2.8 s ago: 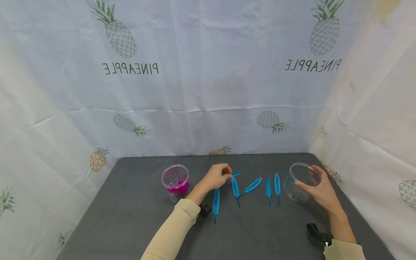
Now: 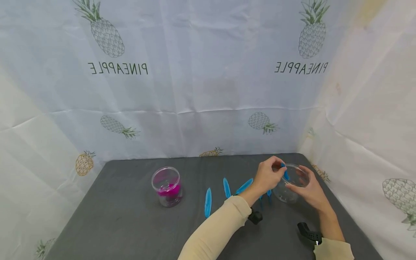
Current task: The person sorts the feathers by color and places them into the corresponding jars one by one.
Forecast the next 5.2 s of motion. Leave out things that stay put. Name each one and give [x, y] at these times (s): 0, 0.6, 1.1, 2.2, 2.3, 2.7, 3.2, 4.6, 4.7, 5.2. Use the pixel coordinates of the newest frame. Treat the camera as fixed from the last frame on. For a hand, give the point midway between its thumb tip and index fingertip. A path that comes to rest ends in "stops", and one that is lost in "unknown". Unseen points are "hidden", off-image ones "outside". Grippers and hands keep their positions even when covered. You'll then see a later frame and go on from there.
blue feather: [286, 174] [284, 187] [284, 183] stops
left hand: [288, 168] [292, 173] [284, 172] [242, 181] [238, 183] [224, 190] [214, 203] [213, 215] stops

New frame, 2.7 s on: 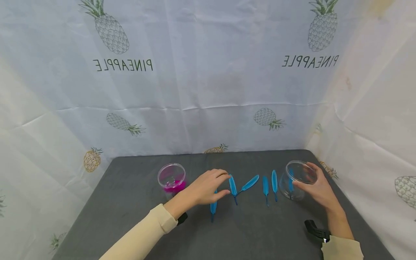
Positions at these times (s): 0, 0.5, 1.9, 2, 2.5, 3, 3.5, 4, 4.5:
blue feather: [214, 204] [214, 204] [217, 203] [217, 203] [218, 202] [223, 198] [228, 194] [234, 189] [252, 175]
left hand: [230, 187] [220, 200] [219, 212] [219, 212] [221, 212] [226, 204] [227, 192] [239, 182] [256, 169]

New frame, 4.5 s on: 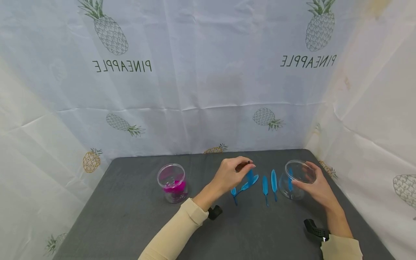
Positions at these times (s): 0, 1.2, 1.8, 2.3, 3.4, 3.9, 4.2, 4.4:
blue feather: [250, 175] [281, 158] [295, 165] [294, 174] [288, 182] stops
left hand: [255, 168] [284, 148] [301, 158] [301, 169] [294, 171] [272, 172] [262, 172] [255, 175]

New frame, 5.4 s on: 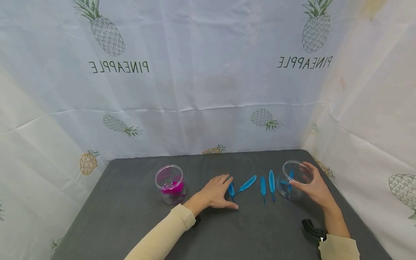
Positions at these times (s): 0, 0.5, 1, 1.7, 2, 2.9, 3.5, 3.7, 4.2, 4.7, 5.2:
blue feather: [231, 190] [232, 189] [231, 189] hidden hidden [240, 184] [256, 173] [261, 169] [277, 165] [291, 164] [292, 176]
left hand: [236, 193] [236, 197] [235, 197] [235, 195] [235, 184] [246, 174] [262, 167] [265, 162] [278, 158] [294, 157] [299, 169]

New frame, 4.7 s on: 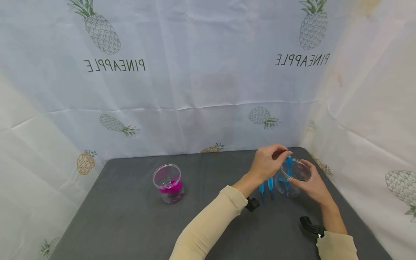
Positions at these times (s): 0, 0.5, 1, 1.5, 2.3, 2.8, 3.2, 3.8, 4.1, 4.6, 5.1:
blue feather: [289, 162] [290, 174] [289, 176] [287, 177] [286, 180] [281, 180] stops
left hand: [292, 155] [297, 167] [297, 170] [296, 169] [297, 172] [293, 171] [278, 173] [254, 174] [247, 178] [244, 187] [245, 193]

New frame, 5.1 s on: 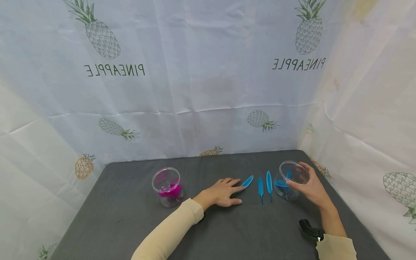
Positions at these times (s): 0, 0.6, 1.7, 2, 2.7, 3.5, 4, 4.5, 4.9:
blue feather: [245, 184] [240, 181] [238, 182] [237, 183] [241, 184] [248, 185] [258, 173] [270, 165] [277, 158]
left hand: [244, 196] [240, 196] [239, 199] [241, 200] [248, 191] [255, 178] [262, 166] [271, 157] [278, 152]

